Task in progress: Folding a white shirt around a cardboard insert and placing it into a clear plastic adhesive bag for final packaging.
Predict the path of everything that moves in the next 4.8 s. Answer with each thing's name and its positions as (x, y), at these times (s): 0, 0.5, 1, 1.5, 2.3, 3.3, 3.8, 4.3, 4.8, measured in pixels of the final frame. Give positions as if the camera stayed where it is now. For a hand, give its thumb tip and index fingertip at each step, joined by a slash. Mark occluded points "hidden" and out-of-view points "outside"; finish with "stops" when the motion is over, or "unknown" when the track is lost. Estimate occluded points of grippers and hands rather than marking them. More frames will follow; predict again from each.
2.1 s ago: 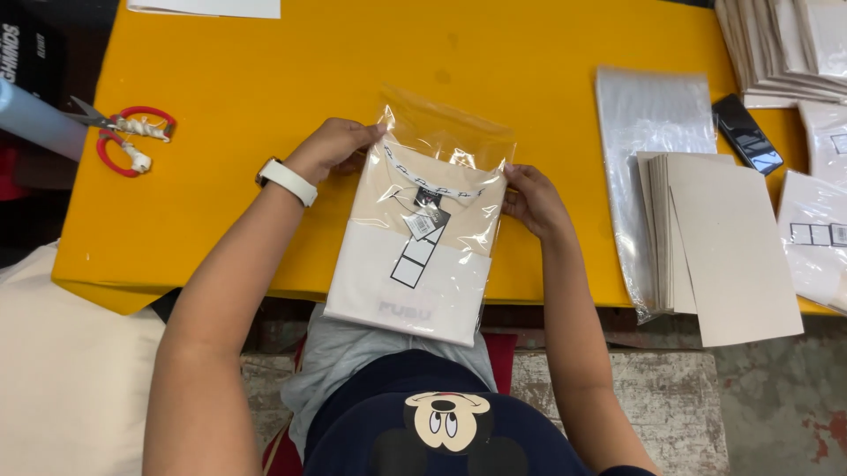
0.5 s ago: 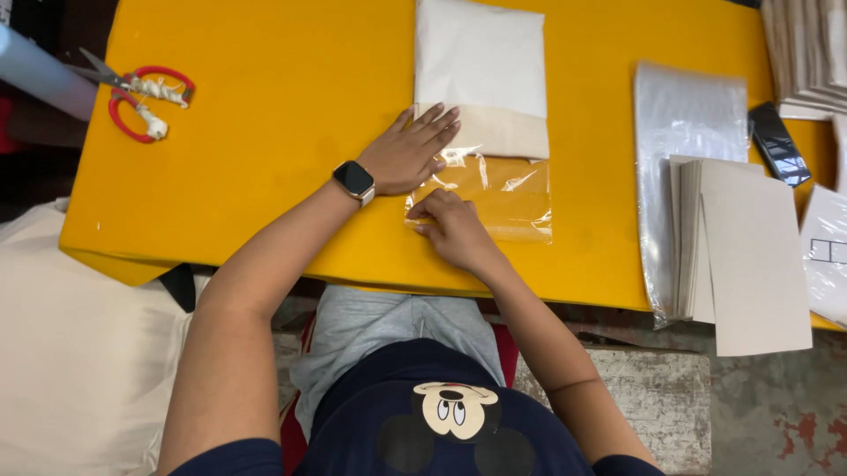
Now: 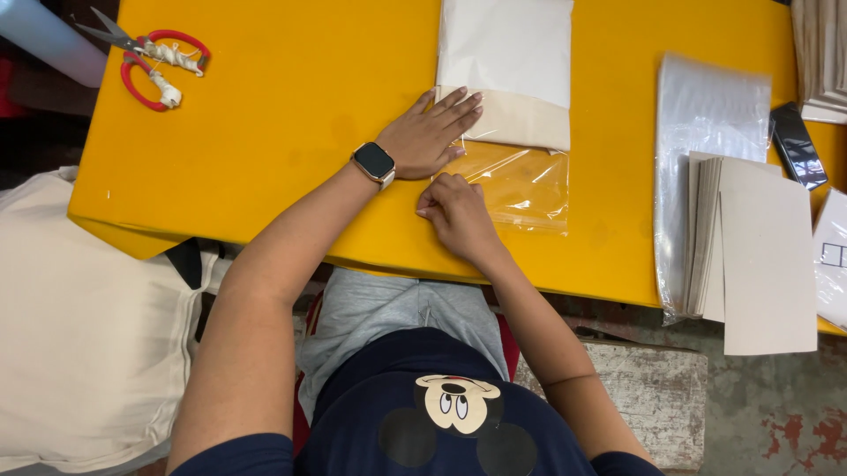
thin clear adhesive backing strip: hidden hidden hidden hidden (510, 221) (553, 259) (612, 412) hidden hidden
left hand: (464, 150)/(481, 109) (465, 151)/(483, 110) (464, 154)/(482, 110) (461, 152)/(484, 116) (463, 151)/(486, 116) (465, 153)/(485, 114) (469, 154)/(487, 127) (466, 156)/(479, 136) (501, 156)/(516, 144)
right hand: (424, 209)/(423, 210) (433, 213)/(429, 209) (483, 239)/(483, 237) (421, 213)/(425, 213) (430, 216)/(433, 213) (579, 302)/(576, 300) (614, 398)/(619, 405) (597, 194)/(604, 178) (594, 169)/(599, 154)

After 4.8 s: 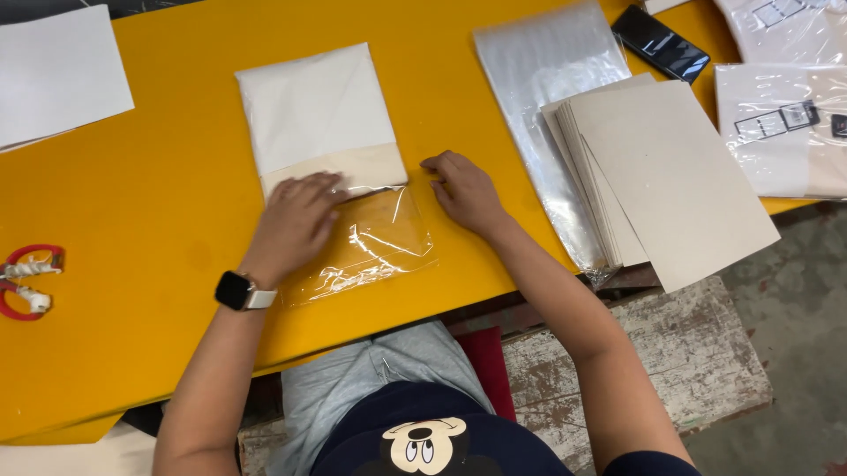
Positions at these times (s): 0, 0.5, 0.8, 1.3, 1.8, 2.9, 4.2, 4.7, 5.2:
folded white and beige shirt in clear plastic bag: (324, 132) (325, 141) (325, 141) (325, 141) (325, 141) (320, 143) (346, 176) (346, 170) (350, 195)
left hand: (335, 217)/(346, 198) (247, 231)/(249, 213) (259, 237)/(263, 217) (254, 239)/(259, 216) (246, 235)/(255, 216) (253, 233)/(264, 216) (326, 309)/(317, 285) (267, 256)/(286, 224) (271, 318)/(320, 291)
right hand: (435, 182)/(428, 168) (424, 166)/(414, 151) (424, 170)/(413, 158) (418, 174)/(415, 153) (417, 174)/(412, 154) (404, 184)/(392, 169) (361, 260)/(336, 246) (431, 247)/(405, 237) (442, 286)/(417, 272)

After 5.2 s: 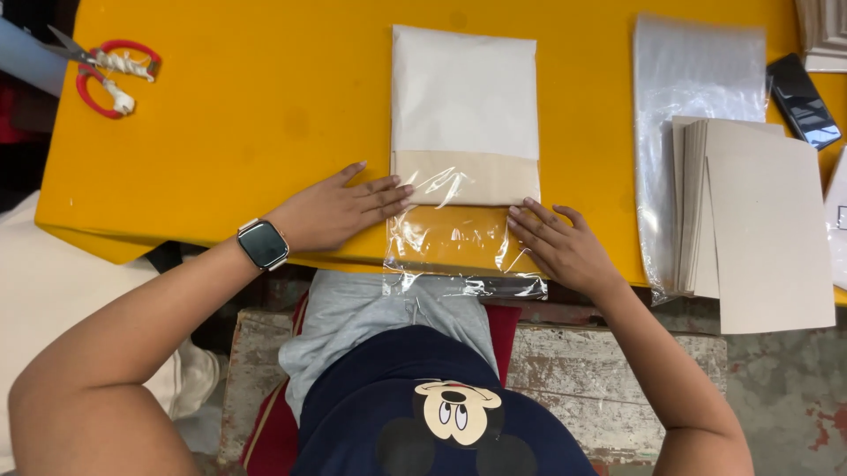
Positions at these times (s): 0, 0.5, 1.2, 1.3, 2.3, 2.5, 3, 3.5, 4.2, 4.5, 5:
left hand: (348, 212)/(404, 205) (409, 263)/(428, 235) (398, 167)/(402, 172) (397, 167)/(401, 170) (393, 136)/(392, 136) (390, 120)/(390, 120) (387, 111)/(390, 109) (386, 130)/(389, 138) (395, 129)/(399, 132) (392, 261)/(394, 263) (409, 255)/(429, 232)
right hand: (522, 246)/(506, 224) (527, 263)/(513, 243) (549, 170)/(532, 183) (549, 169)/(532, 180) (556, 153)/(536, 158) (550, 150)/(533, 159) (551, 150)/(534, 160) (558, 153)/(541, 166) (569, 151)/(549, 160) (563, 283)/(557, 271) (526, 261)/(515, 234)

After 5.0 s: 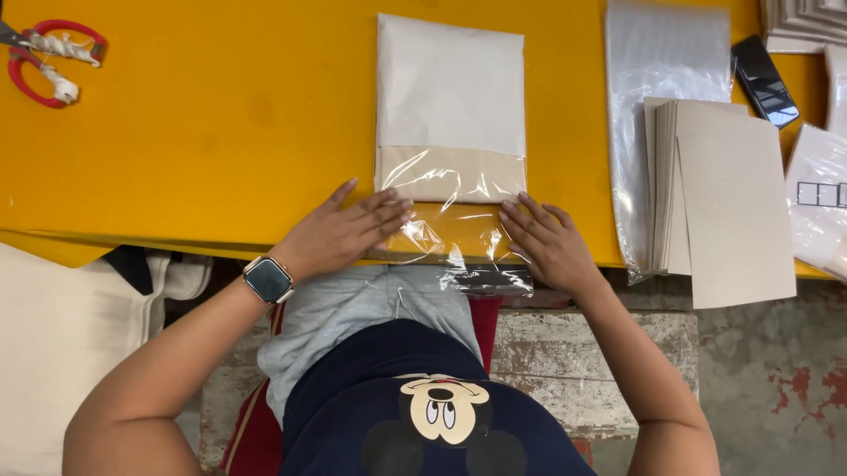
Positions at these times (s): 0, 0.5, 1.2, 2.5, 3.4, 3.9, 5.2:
left hand: (389, 242)/(409, 217) (384, 172)/(390, 177) (374, 139)/(379, 141) (367, 134)/(374, 134) (379, 142)/(378, 143) (381, 143)/(377, 146) (426, 188)/(425, 184)
right hand: (508, 244)/(496, 217) (546, 180)/(522, 187) (534, 149)/(521, 158) (459, 102)/(453, 83) (392, 136)/(383, 133) (387, 137)/(379, 133) (462, 189)/(467, 177)

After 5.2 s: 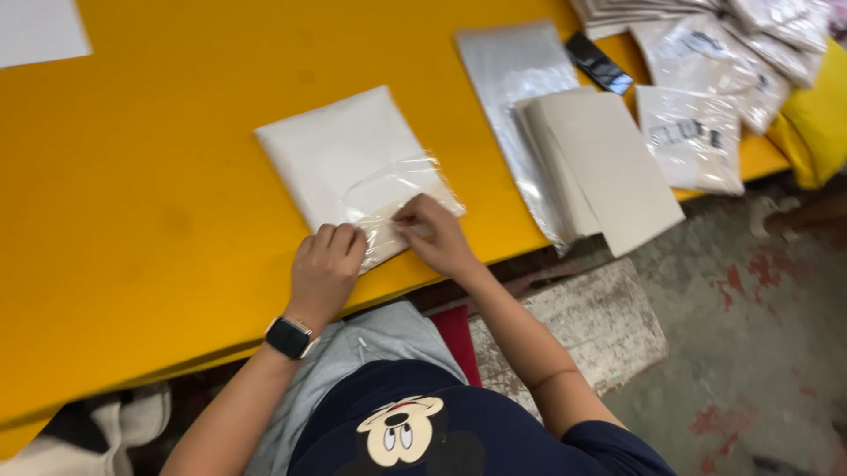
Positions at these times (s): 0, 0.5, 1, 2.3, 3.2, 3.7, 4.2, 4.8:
left hand: (362, 240)/(360, 236) (383, 252)/(391, 250) (392, 268)/(394, 261) (397, 262)/(405, 252) (403, 237)/(406, 229) (407, 238)/(407, 232) (402, 240)/(402, 235) (388, 229)/(383, 227)
right hand: (394, 229)/(394, 218) (404, 215)/(391, 216) (412, 241)/(416, 230) (415, 247)/(424, 232) (416, 248)/(432, 230) (413, 247)/(432, 230) (409, 248)/(425, 230) (389, 241)/(408, 225)

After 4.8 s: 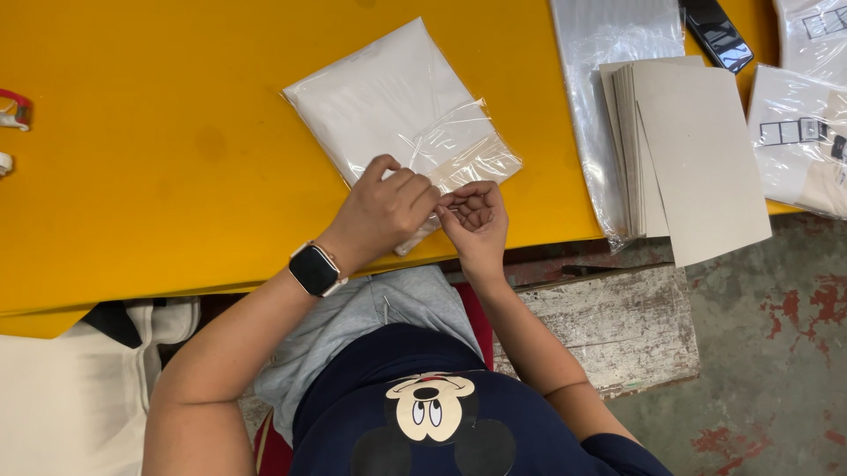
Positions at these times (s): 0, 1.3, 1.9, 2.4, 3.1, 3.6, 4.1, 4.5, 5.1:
left hand: (438, 196)/(433, 193) (427, 203)/(426, 197) (422, 195)/(422, 189) (446, 210)/(440, 202) (440, 211)/(437, 202) (437, 192)/(431, 192) (422, 197)/(425, 215) (414, 207)/(403, 214) (385, 184)/(372, 194)
right hand: (435, 208)/(458, 194) (430, 206)/(431, 207) (436, 209)/(438, 210) (435, 210)/(436, 208) (439, 208)/(434, 203) (439, 207)/(436, 204) (426, 214)/(424, 213) (421, 219)/(420, 221) (400, 198)/(405, 213)

